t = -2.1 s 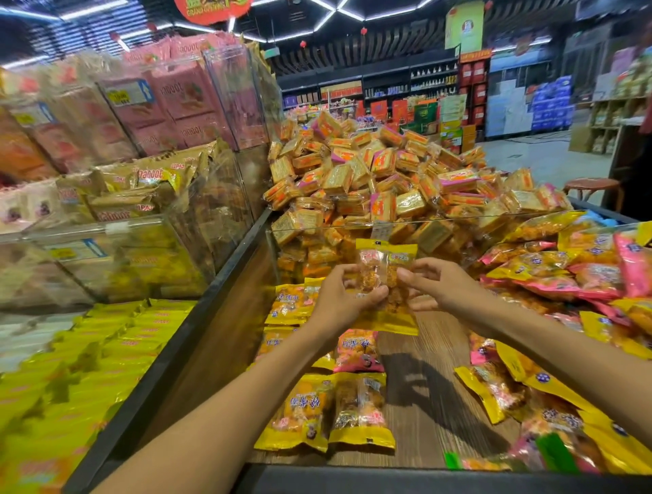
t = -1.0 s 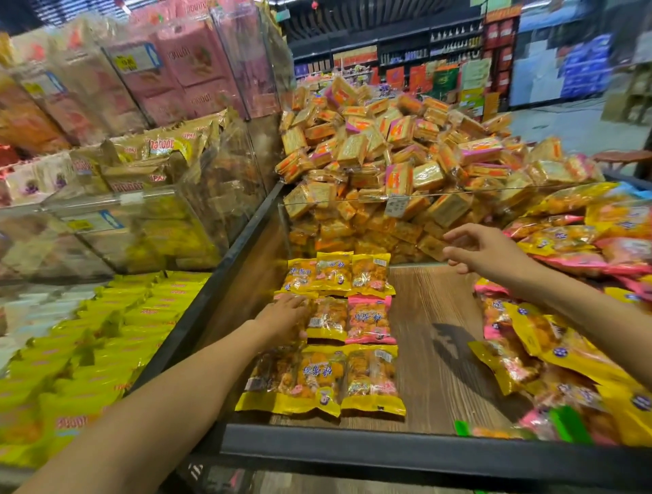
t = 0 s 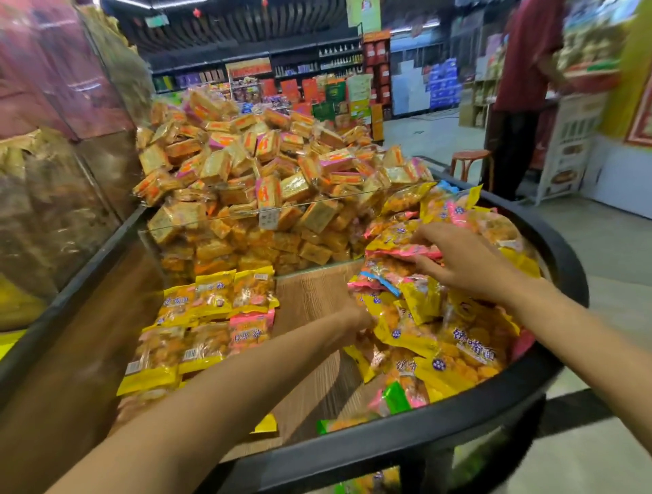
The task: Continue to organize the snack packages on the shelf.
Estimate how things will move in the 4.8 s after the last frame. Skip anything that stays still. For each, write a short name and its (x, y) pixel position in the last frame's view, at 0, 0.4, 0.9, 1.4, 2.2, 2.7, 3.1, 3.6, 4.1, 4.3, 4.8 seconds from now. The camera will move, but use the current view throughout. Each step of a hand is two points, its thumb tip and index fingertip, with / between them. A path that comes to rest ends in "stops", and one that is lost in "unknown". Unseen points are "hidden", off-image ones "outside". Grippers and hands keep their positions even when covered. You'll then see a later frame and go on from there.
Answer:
yellow snack packet: (388, 317) (347, 292) (261, 314) (251, 307) (243, 257) (253, 253) (230, 258) (235, 255) (215, 291) (188, 324) (204, 347)
left hand: (377, 327)/(374, 321) (321, 286)/(321, 288) (248, 274)/(244, 278) (235, 259)/(243, 269) (253, 283)/(249, 273) (246, 277)/(231, 247) (232, 238)/(251, 248) (241, 256)/(250, 256) (231, 294)/(208, 259) (209, 321)/(189, 288) (214, 361)/(216, 316)
right hand: (411, 253)/(409, 238) (412, 256)/(410, 242) (244, 262)/(261, 261) (264, 251)/(259, 266) (265, 299)/(253, 269) (258, 271)/(274, 238) (246, 266)/(255, 235) (253, 248)/(264, 239) (266, 261)/(271, 256) (268, 259)/(270, 252) (306, 270)/(303, 267)

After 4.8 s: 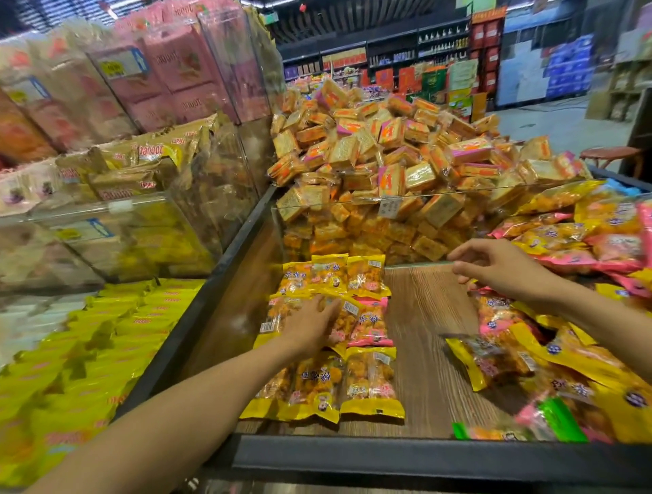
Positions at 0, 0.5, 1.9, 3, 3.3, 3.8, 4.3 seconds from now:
yellow snack packet: (490, 360) (490, 360) (474, 350) (414, 285) (412, 284) (386, 265) (403, 240)
left hand: (336, 337)/(339, 295) (328, 338)/(318, 307) (477, 360)/(449, 337) (392, 237)/(399, 250) (391, 233)/(395, 249) (361, 220)/(366, 238) (391, 279)/(384, 265)
right hand: (452, 263)/(447, 259) (469, 267)/(466, 263) (508, 284)/(504, 265) (421, 232)/(413, 244) (423, 228)/(411, 243) (409, 311)/(398, 265) (416, 279)/(404, 248)

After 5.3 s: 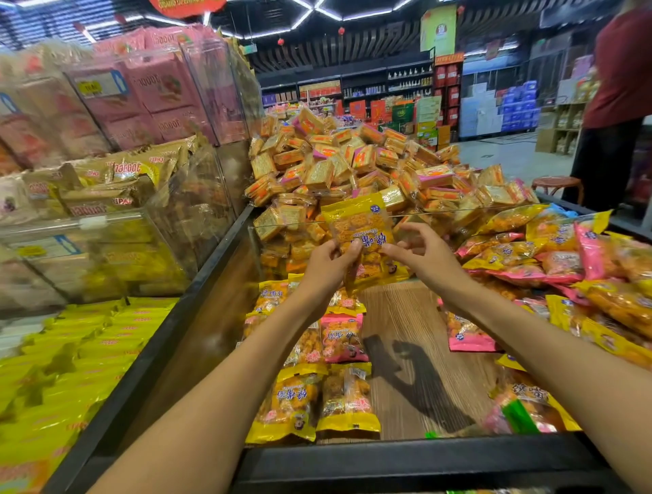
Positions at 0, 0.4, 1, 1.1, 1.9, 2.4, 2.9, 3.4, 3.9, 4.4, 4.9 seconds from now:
yellow snack packet: (364, 240) (370, 261) (350, 339) stops
pink snack packet: (470, 331) (470, 331) (470, 331) (470, 331) (470, 331) (470, 336) (416, 332) (369, 306) (364, 305) (346, 291) (361, 261)
left hand: (360, 240)/(364, 245) (370, 268)/(344, 247) (353, 340)/(328, 319) (346, 339)/(323, 311) (452, 311)/(437, 320) (467, 332)/(464, 334) (421, 331)/(418, 328) (375, 307)/(359, 301) (352, 259)/(356, 264) (320, 250)/(328, 257) (365, 303)/(350, 272)
right hand: (381, 243)/(393, 225) (377, 260)/(386, 257) (445, 257)/(441, 248) (472, 257)/(468, 248) (504, 278)/(496, 259) (503, 274)/(497, 250) (508, 285)/(501, 263) (377, 253)/(385, 259) (366, 261)/(361, 268) (352, 314)/(343, 283) (370, 294)/(360, 258)

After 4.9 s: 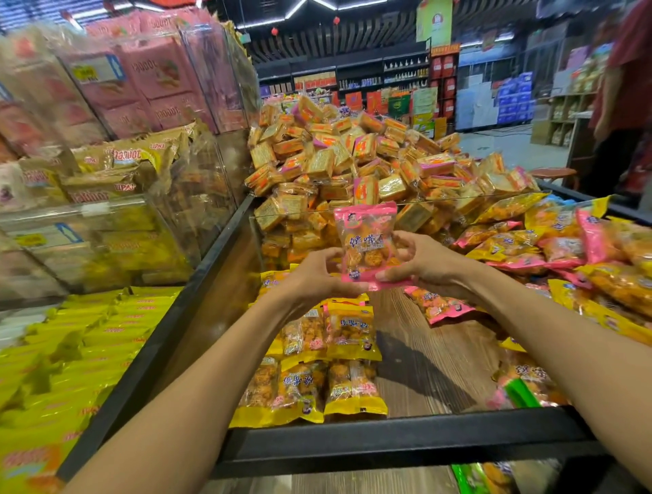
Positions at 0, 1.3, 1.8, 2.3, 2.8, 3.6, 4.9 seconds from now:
pink snack packet: (369, 245) (352, 242) (353, 261) (262, 375) (250, 391) (259, 391) (259, 391)
pink snack packet: (439, 304) (439, 304) (439, 304) (439, 304) (439, 304) (458, 292) (384, 283)
left hand: (372, 288)/(355, 258) (351, 242)/(354, 245) (347, 266)/(326, 239) (257, 380)/(249, 357) (257, 358)/(252, 350) (456, 304)/(440, 295) (377, 285)/(369, 268)
right hand: (377, 278)/(366, 244) (367, 239)/(376, 216) (357, 255)/(366, 241) (372, 260)/(378, 247) (459, 275)/(460, 260) (486, 264)/(485, 250) (385, 246)/(381, 252)

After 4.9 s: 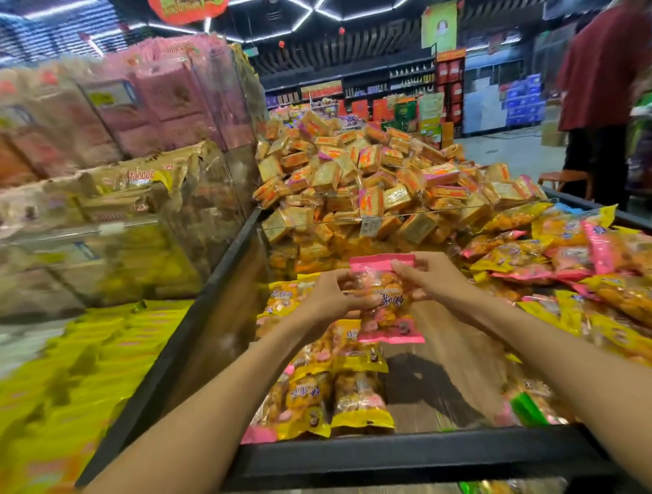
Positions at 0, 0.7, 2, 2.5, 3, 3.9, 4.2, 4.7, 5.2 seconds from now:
pink snack packet: (386, 298) (363, 285) (347, 277) (364, 268) (337, 317) (314, 399) (312, 396) (308, 392) (308, 392)
left hand: (381, 299)/(373, 282) (338, 251)/(349, 264) (358, 255)/(348, 262) (352, 252)/(364, 258) (350, 322)/(337, 314) (326, 357)/(317, 350) (454, 275)/(441, 287) (493, 248)/(467, 252) (514, 259)/(495, 264)
right hand: (388, 260)/(384, 265) (373, 322)/(364, 280) (354, 311)/(354, 266) (373, 269)/(372, 266) (388, 264)/(391, 258) (529, 264)/(527, 248) (549, 267)/(546, 253) (551, 262)/(549, 253) (559, 260)/(553, 253)

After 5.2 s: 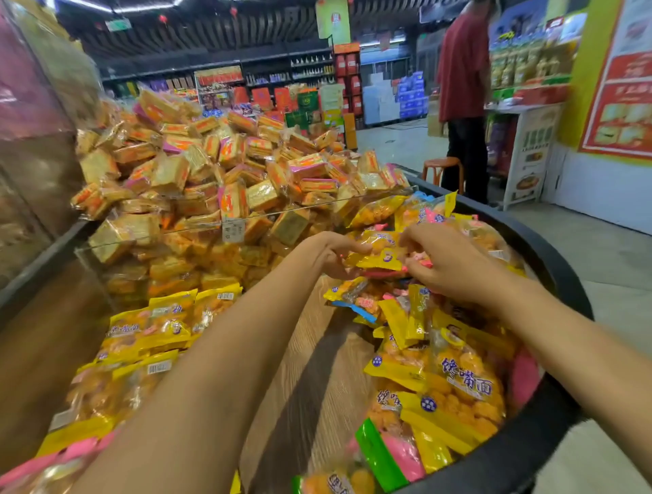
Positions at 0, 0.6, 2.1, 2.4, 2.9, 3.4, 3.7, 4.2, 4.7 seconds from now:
yellow snack packet: (379, 251) (222, 318) (188, 306) (199, 295) (178, 285) (180, 281) (190, 294) (199, 442) (193, 454)
left hand: (374, 254)/(362, 259) (207, 339)/(208, 334) (142, 274)/(159, 296) (179, 349)/(185, 302) (180, 277)/(188, 282) (167, 282)/(178, 285) (190, 302)/(179, 294) (197, 462)/(185, 415) (178, 440)/(158, 434)
right hand: (403, 255)/(397, 249) (289, 254)/(296, 249) (209, 355)/(209, 304) (200, 324)/(206, 297) (185, 314)/(194, 274) (185, 280)/(209, 252) (187, 295)/(199, 281) (255, 263)/(272, 242) (330, 255)/(342, 234)

